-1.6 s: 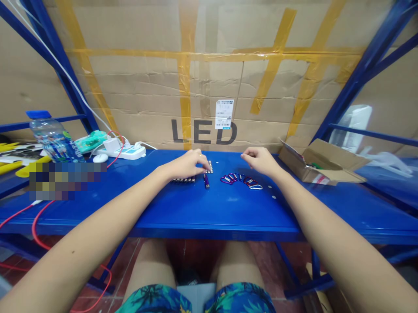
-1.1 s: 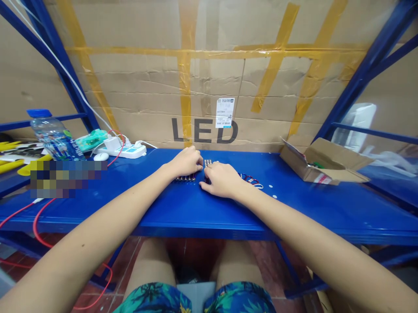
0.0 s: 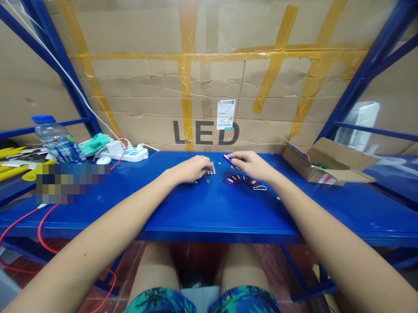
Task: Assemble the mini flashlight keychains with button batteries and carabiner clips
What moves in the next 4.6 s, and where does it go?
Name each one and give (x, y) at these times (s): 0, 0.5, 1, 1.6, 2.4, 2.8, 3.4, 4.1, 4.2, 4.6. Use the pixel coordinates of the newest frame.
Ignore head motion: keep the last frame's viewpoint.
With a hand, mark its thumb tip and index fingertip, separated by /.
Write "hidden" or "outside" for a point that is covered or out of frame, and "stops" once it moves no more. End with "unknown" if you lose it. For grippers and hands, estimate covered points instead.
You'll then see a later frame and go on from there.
silver button battery: hidden hidden hidden hidden (212, 169) (214, 165) (226, 166) (227, 166) (227, 167) hidden
left hand: (209, 169)/(213, 173) (211, 172)/(212, 179) (210, 172)/(213, 180) (213, 175)/(213, 176) (212, 177)/(212, 178) (213, 167)/(214, 168) (224, 168)/(225, 170) (222, 171)/(227, 170) (221, 171)/(226, 171) (208, 168)/(211, 171)
right hand: (231, 160)/(224, 161) (231, 162)/(226, 164) (230, 165)/(229, 164) (228, 168)/(225, 165) (227, 171)/(221, 167) (232, 171)/(225, 170) (227, 170)/(222, 171) stops

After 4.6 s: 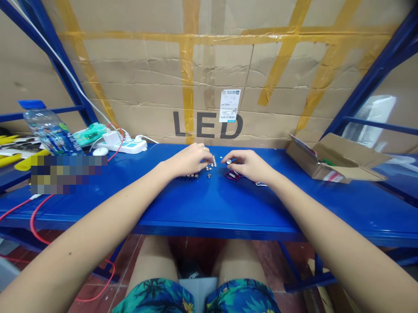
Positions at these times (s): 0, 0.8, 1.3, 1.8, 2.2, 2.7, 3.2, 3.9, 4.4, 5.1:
silver button battery: hidden hidden hidden hidden (213, 166) (215, 164) (227, 159) hidden hidden hidden
left hand: (209, 162)/(212, 165) (205, 165)/(205, 169) (205, 163)/(208, 170) (208, 166)/(210, 168) (209, 169)/(212, 172) (212, 166)/(212, 167) (225, 160)/(227, 162) (206, 167)/(209, 169) (204, 168)/(208, 172) (207, 171)/(207, 173)

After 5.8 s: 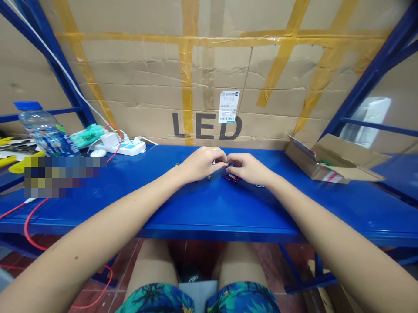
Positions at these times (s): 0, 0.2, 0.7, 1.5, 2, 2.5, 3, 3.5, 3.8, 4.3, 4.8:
blue mini flashlight body: (231, 163) (230, 163) (219, 159) (191, 137) (204, 147) (207, 151) (208, 156) (210, 158) (214, 159) stops
small metal flashlight end cap with ring: (210, 177) (210, 177) (210, 177) (208, 178) (218, 146) (215, 150) (215, 155) (217, 159) stops
left hand: (225, 163)/(225, 165) (225, 164)/(226, 166) (223, 164)/(224, 161) (196, 133)/(200, 131) (212, 149)/(214, 149) (214, 152)/(214, 155) (214, 156)/(214, 161) (215, 159)/(214, 162) (215, 160)/(215, 165) (217, 158)/(214, 161) (214, 159)/(213, 166)
right hand: (228, 169)/(225, 169) (227, 169)/(224, 169) (224, 167)/(222, 167) (208, 179)/(209, 178) (219, 145)/(220, 147) (215, 151)/(217, 152) (220, 157)/(219, 164) (217, 159)/(222, 165) stops

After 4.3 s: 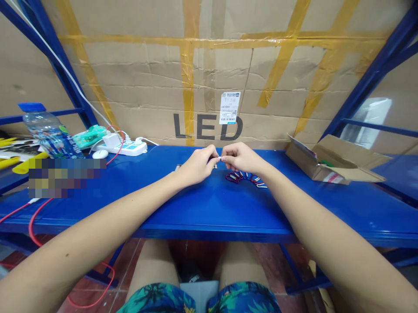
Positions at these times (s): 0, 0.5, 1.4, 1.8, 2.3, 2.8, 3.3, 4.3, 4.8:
blue mini flashlight body: (214, 158) (216, 160) (213, 159) (218, 156) (207, 146) (205, 146) (210, 158) stops
small metal flashlight end cap with ring: (220, 158) (220, 160) (221, 159) (223, 156) (212, 146) (211, 146) (218, 158) (216, 155) (216, 155)
colored carabiner clip: (232, 179) (232, 179) (232, 179) (232, 179) (232, 179) (225, 183) (224, 165) (221, 158) (220, 157)
left hand: (218, 158)/(216, 161) (216, 160)/(215, 167) (215, 160)/(217, 163) (217, 159)/(217, 167) (211, 147)/(213, 144) (209, 147)/(211, 145) (217, 161)/(221, 156) (213, 158)/(215, 157) (213, 159)/(214, 158)
right hand: (221, 159)/(226, 164) (219, 162)/(226, 164) (220, 161)/(226, 163) (222, 161)/(227, 163) (225, 170)/(230, 171) (228, 185)/(229, 186) (219, 163)/(223, 164) (216, 156)/(220, 161) (220, 157)/(218, 162)

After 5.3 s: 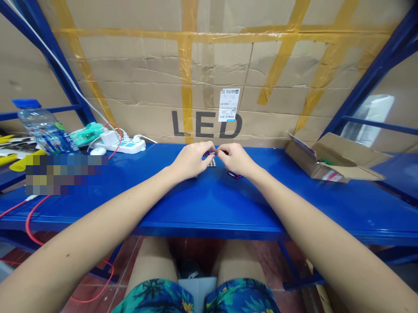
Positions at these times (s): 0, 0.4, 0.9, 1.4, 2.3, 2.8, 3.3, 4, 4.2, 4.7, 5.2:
left hand: (212, 155)/(214, 155) (207, 154)/(210, 152) (210, 152)/(213, 151) (186, 118)/(211, 132) (192, 124)/(215, 139) stops
right hand: (221, 153)/(222, 161) (221, 150)/(218, 159) (215, 152)/(211, 157) (214, 153)/(216, 159) (211, 156)/(218, 161) (210, 155)/(220, 161) (211, 157)/(214, 162) (211, 156)/(214, 161) (211, 157)/(214, 162) (216, 154)/(216, 159) (215, 154)/(217, 160)

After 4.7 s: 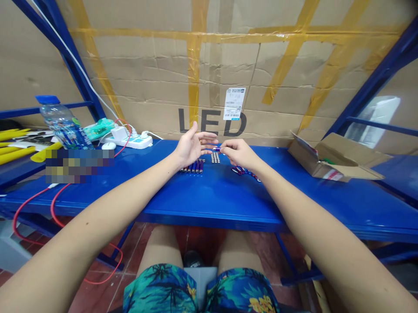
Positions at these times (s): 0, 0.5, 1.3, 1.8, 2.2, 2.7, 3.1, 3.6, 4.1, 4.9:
left hand: (197, 119)/(218, 136) (199, 119)/(219, 136) (218, 150)/(216, 149) (211, 144)/(209, 145) (207, 145)/(210, 146) (207, 150)/(210, 150) (208, 150)/(211, 150) (208, 147)/(210, 146) (198, 143)/(199, 145) (197, 142)/(199, 145)
right hand: (222, 150)/(221, 155) (220, 150)/(222, 156) (219, 152)/(216, 152) (223, 147)/(222, 145) (221, 147)/(219, 148) (222, 151)/(220, 151) (223, 151)/(219, 151) (224, 150)/(220, 148) (208, 165)/(199, 165) (204, 165)/(207, 167)

